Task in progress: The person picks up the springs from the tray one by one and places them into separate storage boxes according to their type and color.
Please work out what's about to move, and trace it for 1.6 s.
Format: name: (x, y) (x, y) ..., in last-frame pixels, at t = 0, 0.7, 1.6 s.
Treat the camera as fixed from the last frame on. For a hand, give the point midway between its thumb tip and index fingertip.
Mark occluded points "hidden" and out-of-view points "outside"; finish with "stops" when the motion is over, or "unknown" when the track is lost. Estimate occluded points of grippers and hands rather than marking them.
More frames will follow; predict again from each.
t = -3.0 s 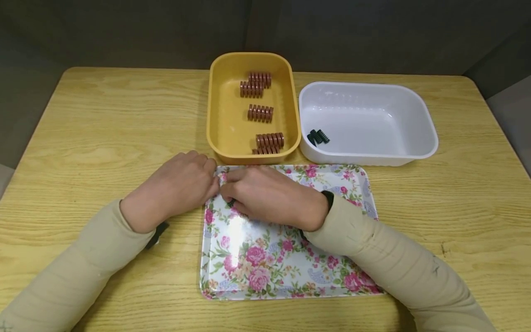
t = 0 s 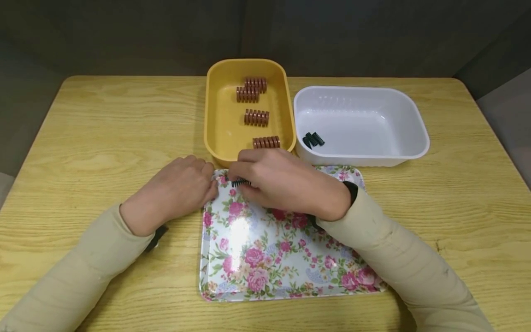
small dark green spring: (241, 184) (254, 163) (274, 138)
right hand: (244, 184) (256, 168) (278, 142)

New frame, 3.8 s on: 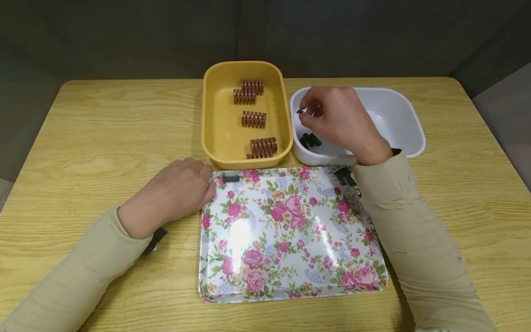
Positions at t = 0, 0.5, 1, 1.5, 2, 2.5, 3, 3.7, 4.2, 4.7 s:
small dark green spring: (302, 111) (306, 119) (310, 129) (316, 132) (319, 135) stops
right hand: (312, 115) (315, 123) (316, 130) (323, 131) (325, 129) (323, 124) (315, 122) (297, 128) (283, 141) (272, 154)

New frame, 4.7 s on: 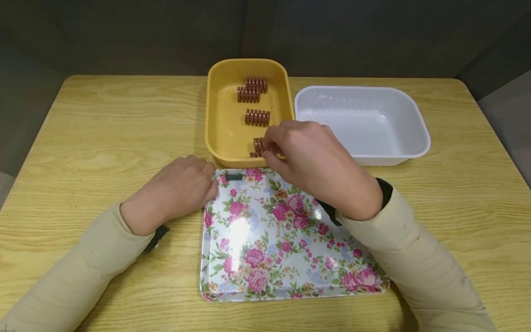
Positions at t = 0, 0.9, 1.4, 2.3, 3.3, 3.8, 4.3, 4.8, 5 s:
small dark green spring: (234, 176) (234, 176) hidden hidden hidden hidden hidden (241, 176) (250, 168)
right hand: (276, 153) (254, 177) (242, 188) (241, 188) (246, 192) (245, 194) (246, 190) (252, 176) (256, 170)

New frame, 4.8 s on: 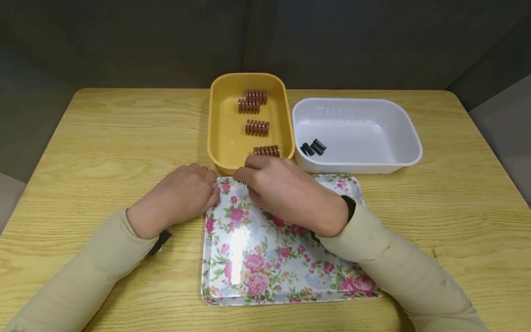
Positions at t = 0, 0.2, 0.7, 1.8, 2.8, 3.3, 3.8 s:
small dark green spring: (241, 182) (250, 174) (274, 156) (300, 129) (311, 130) (312, 140) (311, 143)
right hand: (252, 181) (256, 176) (274, 160) (306, 130) (317, 134) (319, 141) (318, 144)

